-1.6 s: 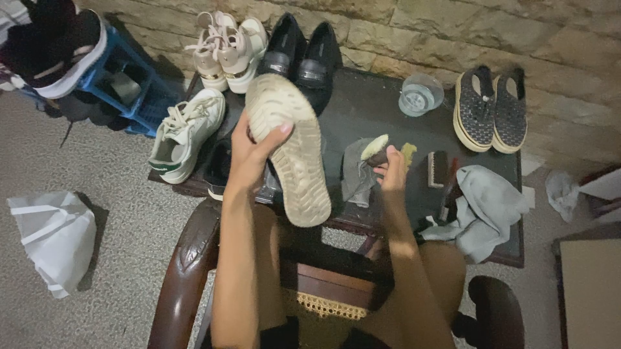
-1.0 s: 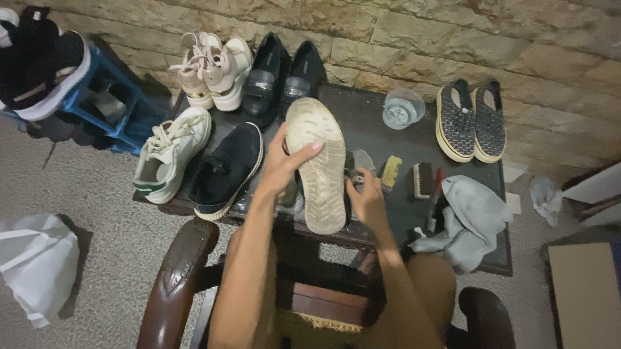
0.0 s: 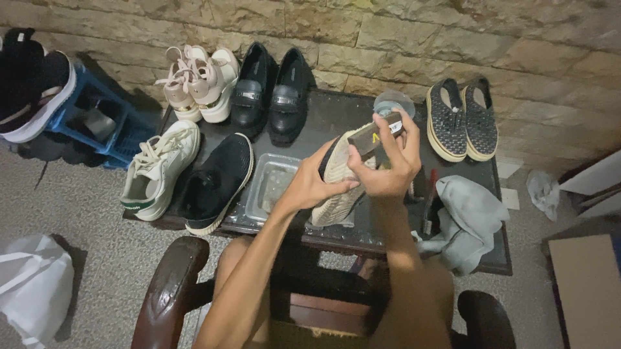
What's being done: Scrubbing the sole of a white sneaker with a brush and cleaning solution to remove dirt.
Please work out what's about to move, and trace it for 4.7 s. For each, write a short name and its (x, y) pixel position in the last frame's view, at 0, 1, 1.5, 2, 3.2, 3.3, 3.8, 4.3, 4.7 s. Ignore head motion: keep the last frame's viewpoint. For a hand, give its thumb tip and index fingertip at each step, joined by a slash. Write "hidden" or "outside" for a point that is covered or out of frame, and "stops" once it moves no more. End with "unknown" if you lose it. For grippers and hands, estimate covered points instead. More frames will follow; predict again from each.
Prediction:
black sneaker with off-white sole: (342, 177) (340, 183) (346, 182) (342, 185) (345, 186) (345, 184) (346, 186) (348, 190) (343, 185)
dark-backed scrub brush with pale bristles: (376, 134) (369, 160) (391, 143) (366, 167) (386, 155) (366, 169) (380, 159) (393, 146) (366, 162)
left hand: (352, 182)/(350, 137) (355, 186)/(353, 149) (361, 193)/(362, 157) (352, 189)/(360, 155) (360, 189)/(359, 151) (353, 190)/(361, 150) (361, 189)/(360, 154) (360, 201)/(361, 170) (352, 180)/(359, 165)
right hand: (348, 145)/(375, 117) (342, 168)/(363, 146) (365, 155)/(387, 130) (338, 181)/(352, 158) (357, 163)/(378, 148) (337, 183)/(357, 162) (349, 170)/(367, 154) (362, 155)/(382, 136) (340, 172)/(354, 155)

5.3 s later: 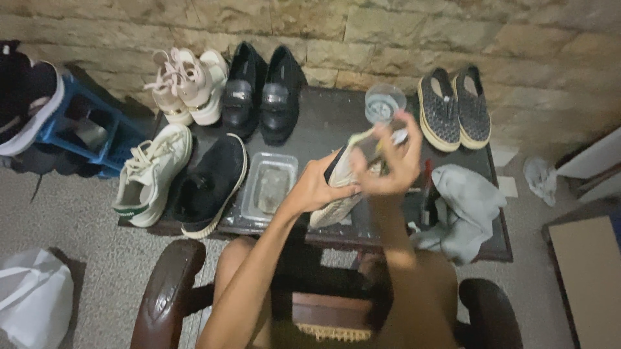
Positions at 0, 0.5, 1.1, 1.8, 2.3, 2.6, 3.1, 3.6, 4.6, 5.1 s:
dark-backed scrub brush with pale bristles: (378, 141) (364, 154) (359, 170) (371, 158) (365, 165) (370, 157) (367, 154) (359, 165) (345, 176) (369, 162)
left hand: (356, 189)/(355, 157) (353, 191)/(350, 160) (345, 179)/(355, 144) (353, 190)/(352, 160) (354, 182)/(351, 163) (353, 182)/(354, 154) (353, 184)/(343, 172) (358, 183)/(352, 162) (354, 184)/(351, 156) (357, 187)/(353, 165)
right hand: (353, 154)/(371, 133) (332, 169)/(357, 138) (334, 176)/(341, 161) (339, 166)/(350, 152) (339, 168)/(343, 163) (339, 164)/(349, 157) (343, 153)/(347, 148) (334, 173)/(336, 165) (318, 173)/(322, 170) (343, 160)/(348, 158)

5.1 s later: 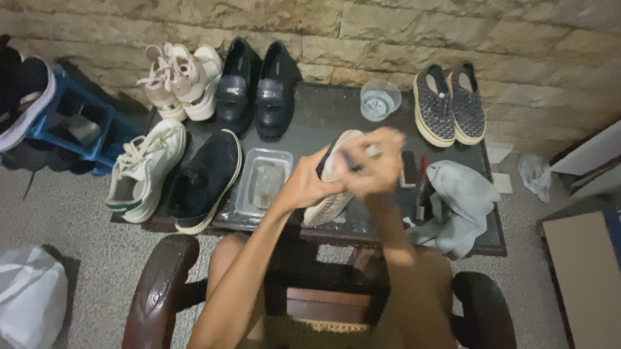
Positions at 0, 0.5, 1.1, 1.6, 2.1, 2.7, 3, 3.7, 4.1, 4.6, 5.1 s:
dark-backed scrub brush with pale bristles: (361, 157) (364, 156) (387, 149) (375, 156) (368, 152) (360, 156) (376, 140) (361, 153) (344, 164) (350, 158) (353, 162)
left hand: (350, 182)/(346, 161) (347, 178)/(346, 152) (355, 186)/(352, 147) (350, 186)/(346, 148) (346, 184)/(345, 149) (348, 180)/(347, 155) (351, 183)/(347, 157) (346, 173)/(343, 145) (335, 163)/(342, 156) (346, 175)/(342, 157) (344, 167)/(343, 154)
right hand: (335, 156)/(340, 153) (340, 147)/(340, 145) (385, 137)/(387, 131) (353, 146)/(357, 143) (345, 143)/(348, 136) (330, 161)/(339, 149) (347, 143)/(348, 137) (337, 148)/(339, 144) (321, 158)/(323, 155) (326, 159)/(328, 153) (328, 160)/(331, 157)

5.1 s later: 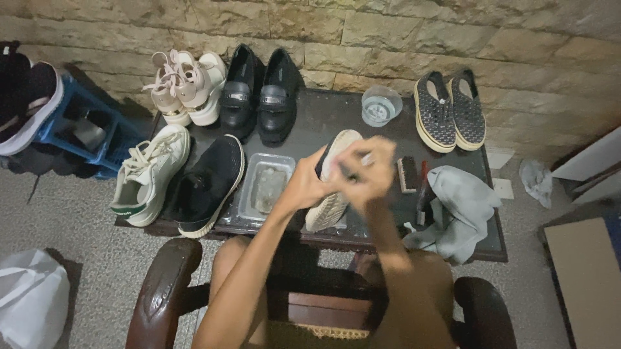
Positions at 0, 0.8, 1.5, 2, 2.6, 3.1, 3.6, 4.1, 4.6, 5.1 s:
dark-backed scrub brush with pale bristles: (356, 166) (337, 173) (333, 187) (381, 152) (378, 153) (370, 155) (370, 156) (386, 149) (366, 161) (371, 156)
left hand: (347, 170)/(346, 157) (348, 176)/(346, 154) (344, 185)/(343, 148) (347, 193)/(347, 156) stops
right hand: (330, 164)/(334, 160) (312, 173)/(314, 172) (307, 188)/(310, 186) (356, 147)/(357, 140) (356, 141)/(359, 138) (348, 148)/(349, 144) (347, 147)/(347, 145) (364, 136)/(366, 132) (342, 149)/(339, 146) (349, 144)/(348, 140)

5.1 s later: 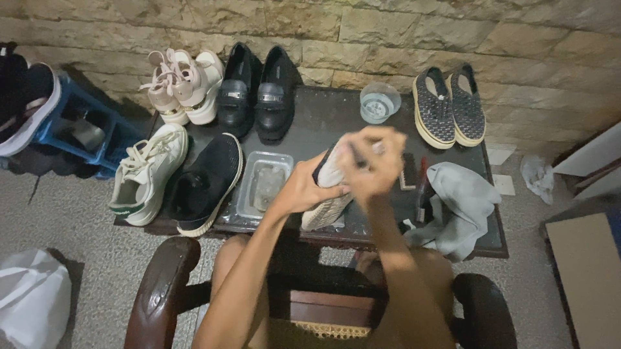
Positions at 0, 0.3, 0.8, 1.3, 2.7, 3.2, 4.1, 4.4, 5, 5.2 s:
dark-backed scrub brush with pale bristles: (368, 152) (345, 167) (382, 142) (347, 169) (354, 163) (385, 139) (355, 169) (376, 159) (366, 153) (382, 150)
left hand: (347, 187)/(347, 159) (342, 182)/(343, 162) (352, 188)/(351, 150) (336, 164)/(346, 148) (347, 184)/(347, 150) (354, 188)/(353, 146) (346, 179)/(350, 142) (352, 173)/(345, 133) (349, 183)/(350, 149) (353, 180)/(348, 137)
right hand: (345, 141)/(344, 136) (319, 160)/(320, 159) (359, 132)/(363, 127) (324, 163)/(326, 161) (326, 155)/(331, 150) (365, 130)/(366, 125) (327, 168)/(334, 164) (363, 147)/(368, 141) (341, 142)/(346, 137) (368, 137)/(370, 132)

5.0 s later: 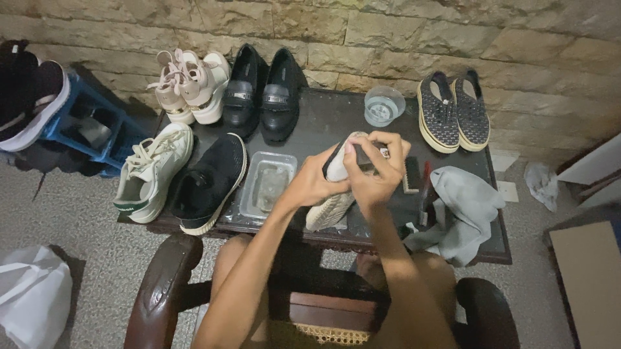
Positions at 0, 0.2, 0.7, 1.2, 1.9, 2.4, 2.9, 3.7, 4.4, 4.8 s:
dark-backed scrub brush with pale bristles: (371, 154) (386, 152) (383, 156) (380, 152) (360, 168) (374, 159) (357, 168) (387, 155) (380, 163) (372, 152)
left hand: (352, 184)/(354, 151) (356, 181)/(352, 139) (353, 185)/(349, 142) (354, 183)/(351, 142) (350, 177)/(350, 143) (350, 182)/(347, 142) (346, 175)/(346, 139) (357, 181)/(351, 140) (353, 174)/(346, 133) (354, 182)/(351, 143)
right hand: (345, 143)/(351, 138) (372, 139)/(375, 133) (367, 141)/(369, 138) (360, 140)/(362, 139) (332, 165)/(336, 164) (351, 153)/(356, 145) (332, 163)/(337, 161) (385, 142)/(385, 138) (375, 150)/(376, 147) (349, 143)/(351, 139)

